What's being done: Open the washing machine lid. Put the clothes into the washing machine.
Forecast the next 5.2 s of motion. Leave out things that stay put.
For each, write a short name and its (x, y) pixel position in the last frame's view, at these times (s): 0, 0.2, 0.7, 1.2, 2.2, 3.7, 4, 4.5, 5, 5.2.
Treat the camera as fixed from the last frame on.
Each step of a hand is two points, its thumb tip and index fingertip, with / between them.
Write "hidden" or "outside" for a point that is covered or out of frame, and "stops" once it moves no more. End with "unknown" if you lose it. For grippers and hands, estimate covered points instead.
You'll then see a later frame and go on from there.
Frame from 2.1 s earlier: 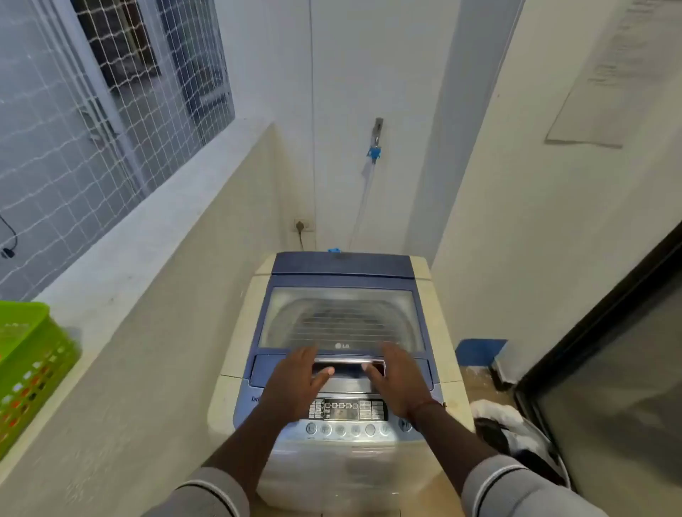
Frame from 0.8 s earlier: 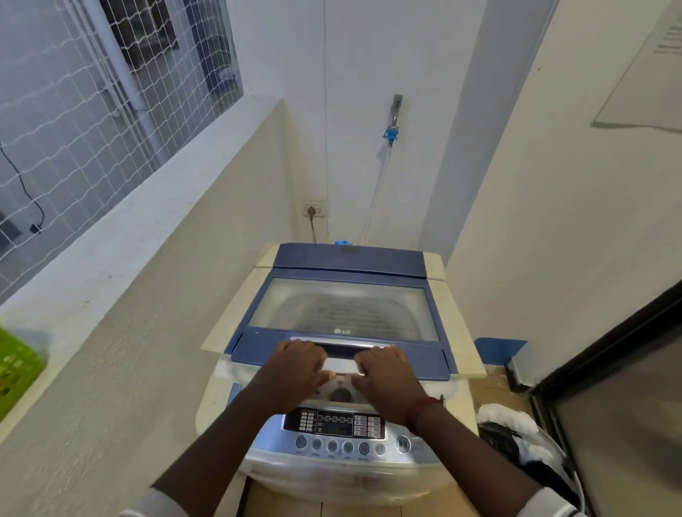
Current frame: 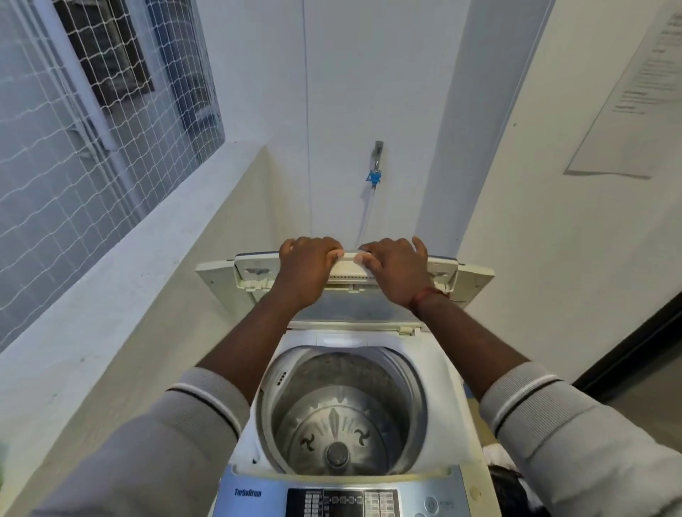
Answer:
washing machine lid: (346, 293) (346, 283) (348, 274) (346, 276) (355, 269) stops
left hand: (337, 249)/(341, 255) (332, 225)/(335, 230) (337, 223)/(331, 207) (338, 243)/(329, 209) (340, 301)/(316, 257) outside/(608, 462) outside/(592, 482) outside/(535, 500) outside/(506, 509) outside/(510, 506)
right hand: (363, 250)/(360, 252) (367, 229)/(365, 227) (364, 223)/(368, 211) (357, 241)/(371, 210) (373, 304)/(405, 264) outside outside/(672, 505) outside outside outside

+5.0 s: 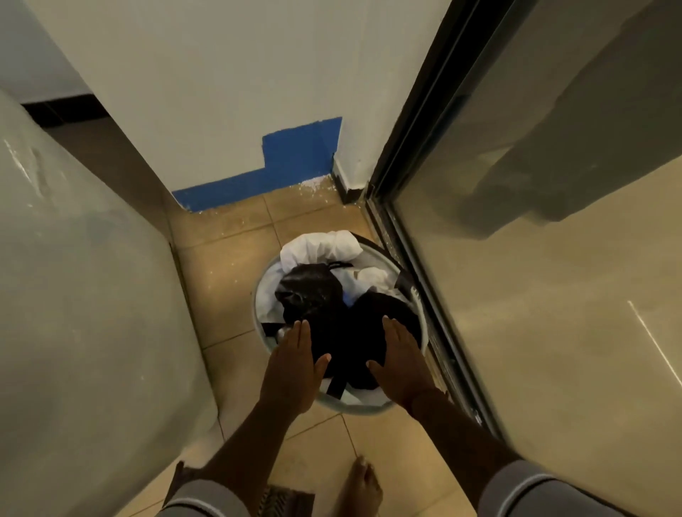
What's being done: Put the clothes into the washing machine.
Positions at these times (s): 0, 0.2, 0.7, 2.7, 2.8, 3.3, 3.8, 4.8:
bundle of black clothes: (341, 323) (341, 323) (341, 338) hidden hidden hidden hidden outside
left hand: (328, 353)/(303, 321) (340, 342)/(314, 312) (322, 336)/(322, 347) unknown
right hand: (367, 361)/(387, 315) (360, 359)/(385, 305) (374, 351)/(370, 350) unknown

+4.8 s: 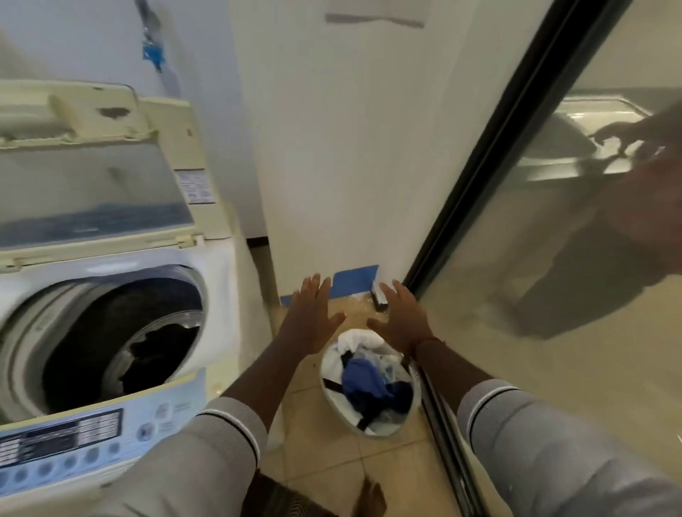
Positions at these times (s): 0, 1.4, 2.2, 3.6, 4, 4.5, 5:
bundle of blue clothes: (368, 382) (366, 379) (387, 355) outside (117, 314) (162, 358) (162, 358)
left hand: (344, 310)/(325, 277) (369, 381)/(370, 374) (383, 353)/(392, 342) outside (17, 323)/(10, 281) (76, 330)/(19, 268) (291, 293)/(264, 238)
right hand: (366, 319)/(383, 282) (382, 395)/(386, 377) (382, 361)/(395, 335) outside outside/(23, 247) (88, 322)/(107, 253) (320, 289)/(340, 234)

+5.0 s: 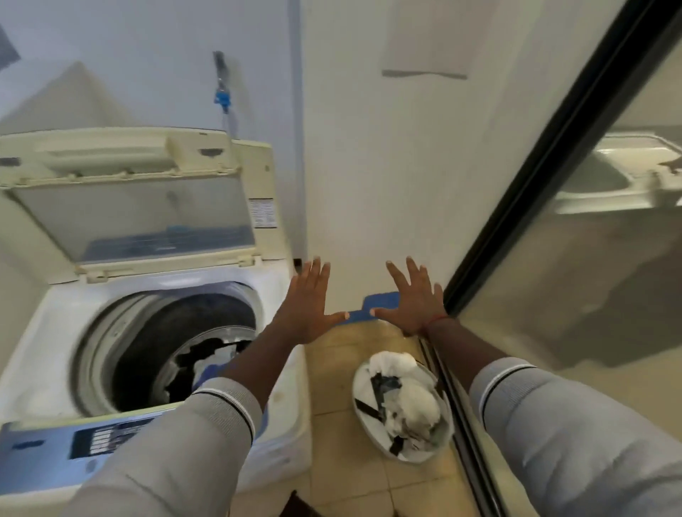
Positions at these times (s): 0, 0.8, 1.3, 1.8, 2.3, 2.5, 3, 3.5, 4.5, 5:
off-white cloth: (416, 407) (416, 407) (416, 407) (409, 413) (405, 390) (387, 334) (213, 212) (200, 358) stops
left hand: (348, 311)/(325, 261) (406, 401)/(395, 372) (405, 416)/(399, 390) (413, 413)/(409, 419) (424, 390)/(418, 362) (405, 333)/(402, 315) (166, 208)/(174, 161) (122, 318)/(91, 250) (407, 366)/(394, 335) (389, 430)/(385, 405)
right hand: (372, 309)/(391, 260) (418, 408)/(430, 383) (408, 416)/(419, 391) (411, 418)/(412, 417) (425, 367)/(426, 365) (404, 318)/(401, 298) (160, 184)/(161, 162) (165, 311)/(188, 261) (428, 354)/(439, 328) (398, 431)/(413, 408)

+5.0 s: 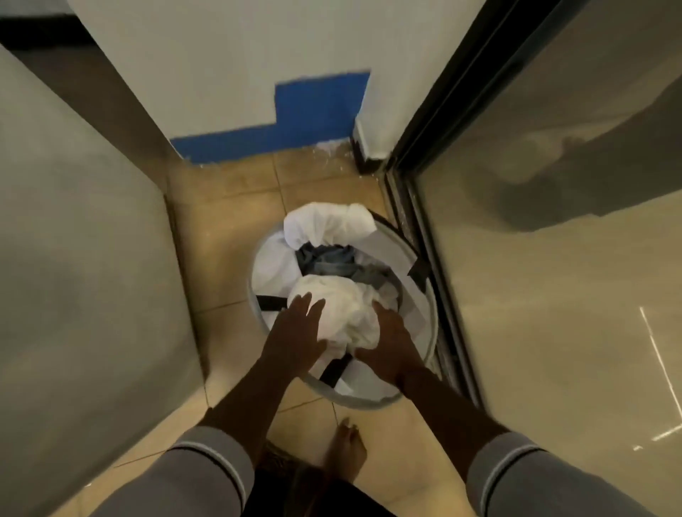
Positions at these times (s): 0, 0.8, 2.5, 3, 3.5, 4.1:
blue jeans and white cloth bundle: (339, 296) (378, 315) hidden hidden hidden hidden
left hand: (326, 345)/(320, 300) (360, 335)/(349, 337) unknown
right hand: (344, 348)/(374, 301) (379, 353)/(385, 321) unknown

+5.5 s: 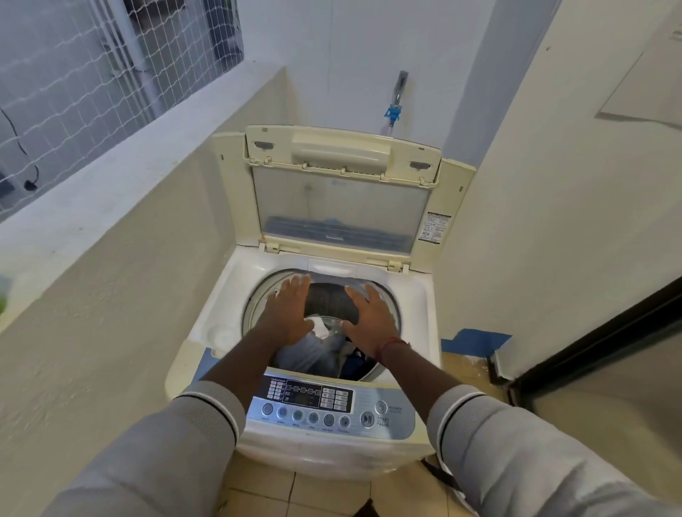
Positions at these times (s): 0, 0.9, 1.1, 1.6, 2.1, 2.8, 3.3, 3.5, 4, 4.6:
white garment with label: hidden (499, 476) (499, 476) (499, 476) (489, 473) (540, 453) (617, 390) (656, 321) (548, 215) (354, 241)
left hand: (313, 320)/(306, 274) (565, 416)/(542, 371) (546, 449)/(524, 410) (506, 478)/(497, 451) (483, 501)/(478, 475) (543, 473)/(529, 457) (616, 382)/(607, 365) (667, 315)/(664, 293) (559, 210)/(539, 202) (352, 238)/(345, 239)
right hand: (340, 321)/(348, 287) (607, 454)/(621, 420) (598, 508)/(608, 469) (518, 488)/(530, 465) (486, 483)/(504, 475) (543, 459)/(541, 452) (640, 391)/(623, 366) (659, 328)/(638, 305) (557, 192)/(536, 166) (346, 234)/(353, 216)

